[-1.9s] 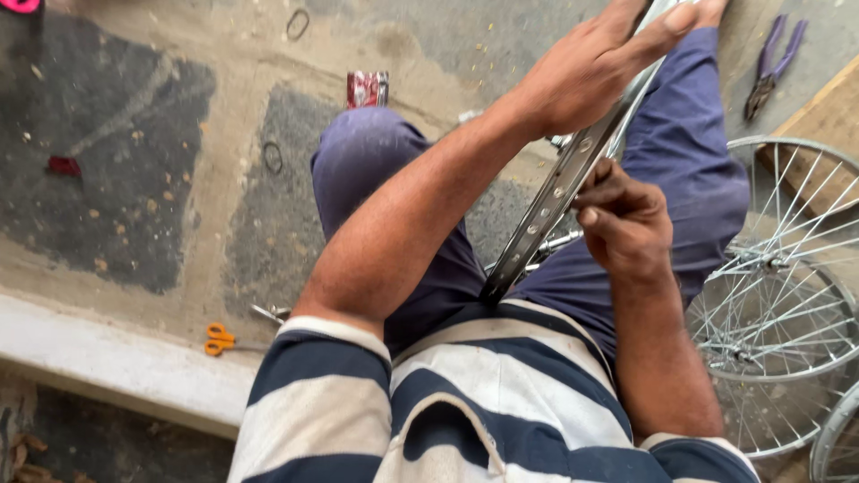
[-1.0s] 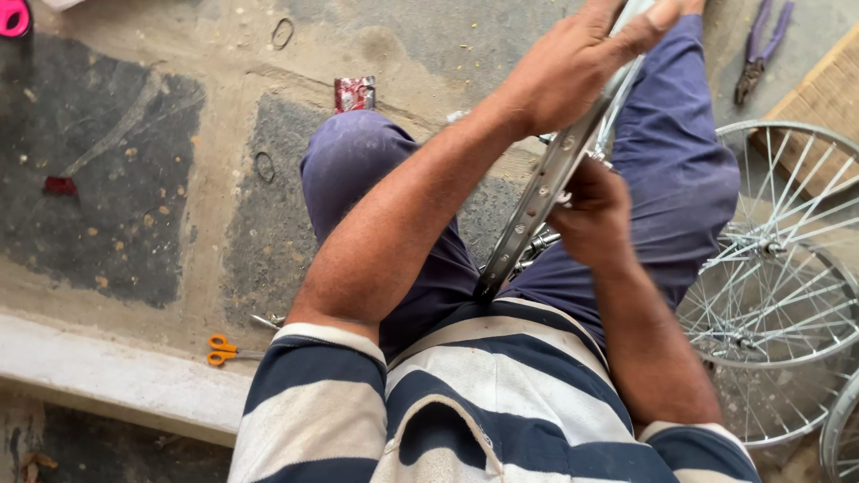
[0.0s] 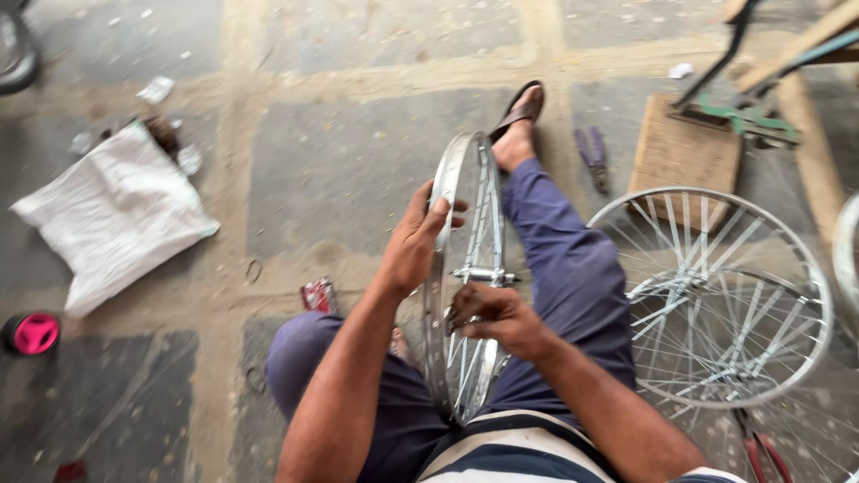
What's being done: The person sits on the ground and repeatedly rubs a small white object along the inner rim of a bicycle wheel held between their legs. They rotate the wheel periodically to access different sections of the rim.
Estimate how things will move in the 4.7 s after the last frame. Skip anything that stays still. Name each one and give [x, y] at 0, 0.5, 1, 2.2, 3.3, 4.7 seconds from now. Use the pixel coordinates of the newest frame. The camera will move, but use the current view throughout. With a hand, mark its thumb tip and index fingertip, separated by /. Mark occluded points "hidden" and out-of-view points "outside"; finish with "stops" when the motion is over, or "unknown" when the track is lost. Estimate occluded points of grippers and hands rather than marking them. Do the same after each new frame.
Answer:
silver spoked bicycle wheel: [466, 275] [471, 264] [463, 289] stops
small silvery-white spoke key: [450, 315] [459, 321] [468, 328] [477, 323] [461, 301] [465, 321]
left hand: [441, 200]/[446, 179] [447, 194]/[455, 181] [466, 206]/[460, 167] [477, 212]/[472, 190] [467, 209]/[464, 197] [449, 198]/[458, 167]
right hand: [452, 336]/[461, 323] [457, 331]/[447, 291] [468, 340]/[464, 319] [481, 326]/[479, 310] [466, 300]/[464, 285] [455, 331]/[452, 309]

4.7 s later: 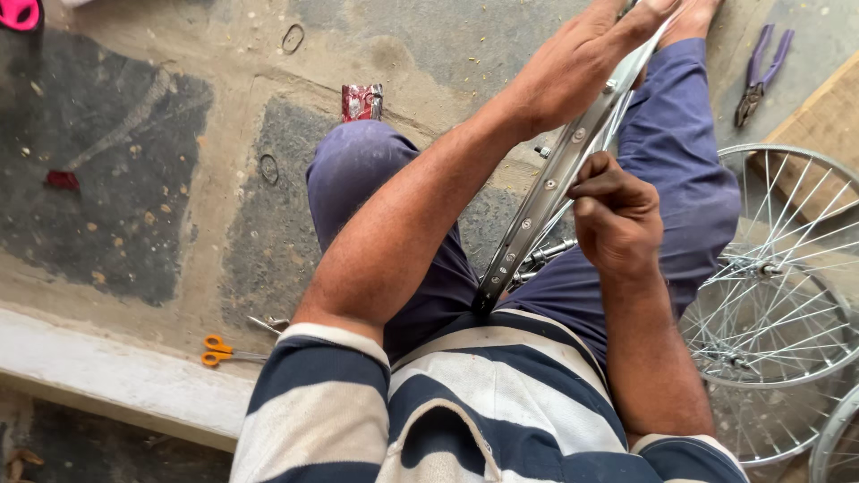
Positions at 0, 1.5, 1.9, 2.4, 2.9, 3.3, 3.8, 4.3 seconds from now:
silver spoked bicycle wheel: [570, 161] [588, 150] [582, 154] [586, 154] [594, 145] [595, 148] [577, 155] [581, 136]
left hand: [646, 15]/outside [667, 11]/outside [662, 8]/outside [665, 8]/outside [675, 6]/outside [678, 5]/outside [670, 49]/outside [662, 5]/outside
right hand: [553, 203]/[563, 176] [551, 216]/[567, 192] [542, 211]/[554, 181] [520, 205]/[538, 188] [543, 212]/[548, 186] [540, 209]/[530, 171] [551, 213]/[549, 202] [557, 194]/[562, 173]

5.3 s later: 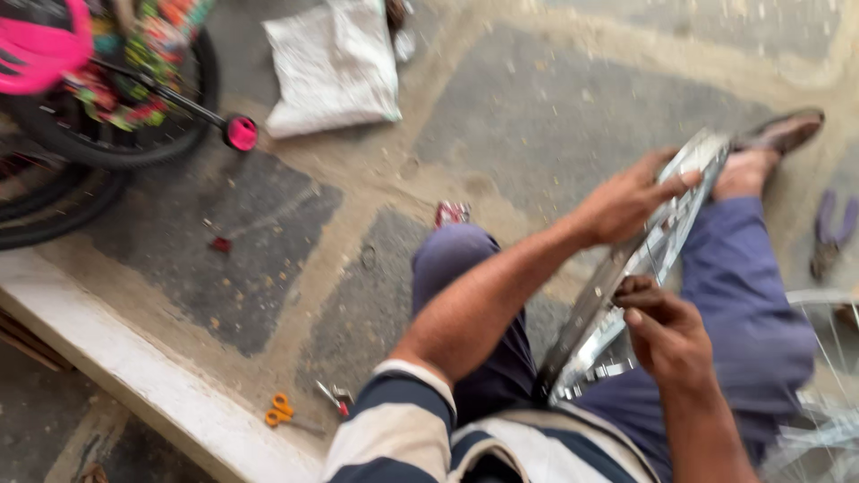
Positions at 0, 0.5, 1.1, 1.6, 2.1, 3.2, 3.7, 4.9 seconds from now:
silver spoked bicycle wheel: [628, 268] [620, 266] [614, 269] [607, 267] [614, 265] [610, 263] [617, 252] [625, 255]
small silvery-white spoke key: [620, 303] [616, 295] [608, 297] [602, 300] hidden [604, 296] [601, 289] [604, 300]
left hand: [693, 172]/[681, 143] [685, 179]/[713, 160] [682, 180]/[699, 171] [675, 176]/[694, 151] [690, 176]/[690, 144] [688, 176]/[687, 172] [682, 188]/[670, 139] [676, 173]/[674, 137]
right hand: [609, 303]/[612, 283] [602, 310]/[611, 280] [589, 299]/[602, 282] [584, 303]/[593, 271] [595, 303]/[603, 279] [601, 301]/[604, 289] [602, 291]/[605, 279] [579, 309]/[588, 283]

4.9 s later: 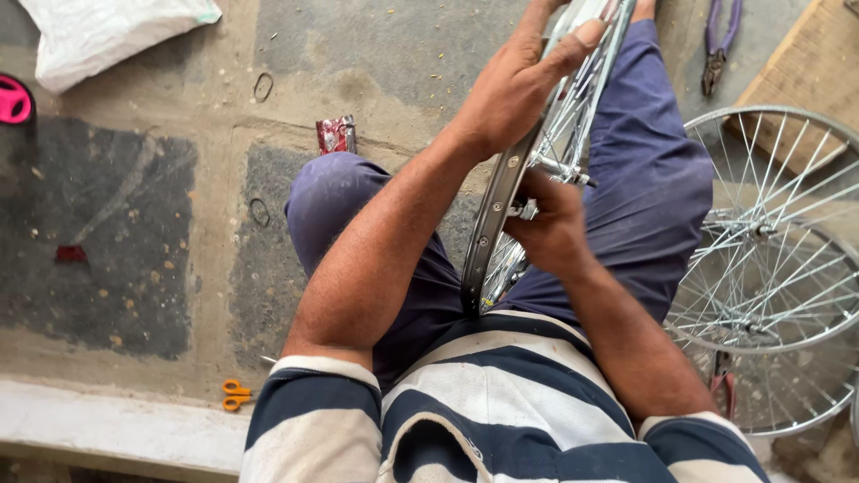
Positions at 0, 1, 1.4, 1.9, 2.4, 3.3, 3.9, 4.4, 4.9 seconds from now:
silver spoked bicycle wheel: [540, 154] [544, 154] [547, 146] [538, 160] [531, 164] [535, 171] [529, 175] [530, 176] [534, 170]
left hand: [585, 37]/outside [582, 27]/outside [587, 26]/outside [590, 38]/outside [602, 52]/[623, 1] [612, 50]/[644, 9] [597, 48]/[617, 17] [601, 50]/[609, 19] unknown
right hand: [501, 225]/[505, 194] [511, 221]/[515, 186] [504, 221]/[510, 187] [512, 227]/[515, 194] [507, 224]/[500, 193] [515, 213]/[531, 185] [509, 226]/[505, 192] [524, 202]/[513, 184] [520, 210]/[517, 196]

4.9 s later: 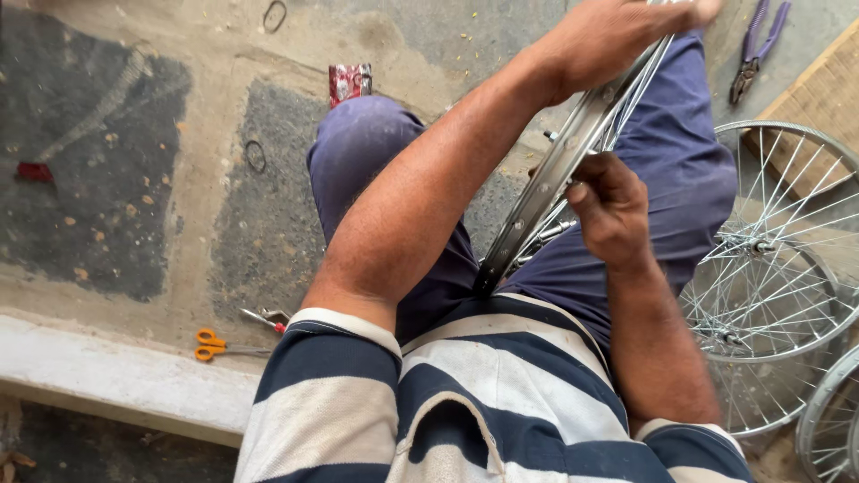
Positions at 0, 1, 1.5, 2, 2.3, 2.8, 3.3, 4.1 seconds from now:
silver spoked bicycle wheel: [577, 146] [590, 133] [580, 138] [615, 126] [622, 131] [621, 128] [596, 137] [588, 141]
right hand: [561, 187]/[559, 172] [537, 201]/[547, 163] [540, 207]/[545, 168] [560, 204]/[566, 178] [551, 209]/[555, 174] [555, 206]/[565, 180] [543, 204]/[550, 170] [544, 197]/[545, 165]

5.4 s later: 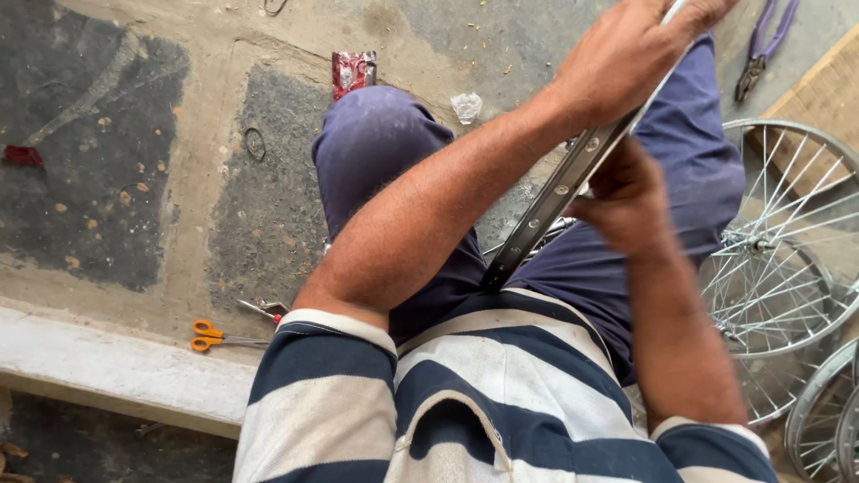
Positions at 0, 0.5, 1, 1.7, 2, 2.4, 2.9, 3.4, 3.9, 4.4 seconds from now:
silver spoked bicycle wheel: [591, 148] [595, 151] [598, 152] [595, 152] [595, 150] [607, 132] [627, 131] [624, 134] [617, 125] [601, 133]
small silvery-white spoke key: hidden hidden hidden [581, 199] [582, 191] [583, 180] [585, 166] [584, 186] stops
left hand: [715, 10]/outside [727, 19]/outside [733, 9]/outside [722, 10]/[707, 22] [723, 10]/outside outside outside outside outside outside/[682, 29]
right hand: [559, 197]/[569, 150] [571, 190]/[592, 163] [558, 209]/[554, 174] [551, 198]/[564, 163] [578, 205]/[568, 166] [583, 198]/[582, 173] [591, 173]/[583, 163] [566, 199]/[581, 171] [558, 192]/[569, 160] [561, 197]/[572, 164]

